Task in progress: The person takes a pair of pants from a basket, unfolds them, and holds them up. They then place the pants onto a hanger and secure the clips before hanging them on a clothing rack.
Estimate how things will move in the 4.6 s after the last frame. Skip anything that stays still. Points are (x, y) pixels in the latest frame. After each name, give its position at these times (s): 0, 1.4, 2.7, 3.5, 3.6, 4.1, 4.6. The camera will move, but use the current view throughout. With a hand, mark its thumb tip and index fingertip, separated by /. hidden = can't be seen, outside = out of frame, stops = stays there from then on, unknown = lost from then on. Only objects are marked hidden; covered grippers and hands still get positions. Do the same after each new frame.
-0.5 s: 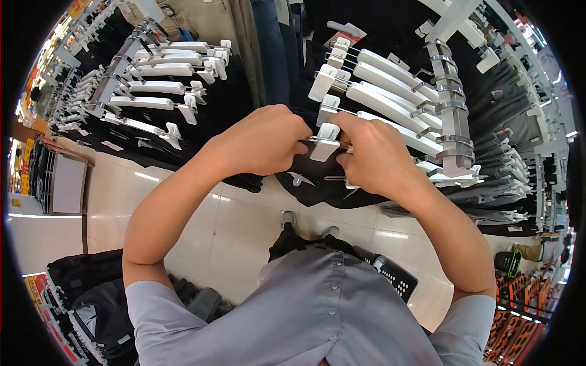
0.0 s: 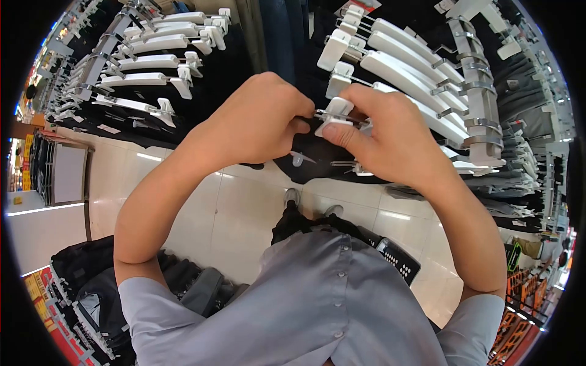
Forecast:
black pants: (328, 161) (393, 171) (428, 176) (474, 198) (474, 197) (472, 200) (454, 201)
white clip hanger: (449, 156) (384, 134) (361, 108) (486, 142) (484, 140) (479, 141) (487, 164)
left hand: (289, 127)/(293, 120) (304, 115)/(306, 112) (315, 94)/(312, 87) (486, 187)/(491, 160) (485, 186)/(487, 163) (481, 183)/(481, 172) (489, 195)/(509, 165)
right hand: (325, 133)/(344, 114) (462, 219)/(471, 216) (475, 176)/(479, 169) (483, 187)/(490, 183) (481, 186)/(490, 183) (480, 188)/(487, 189) (473, 187)/(485, 180)

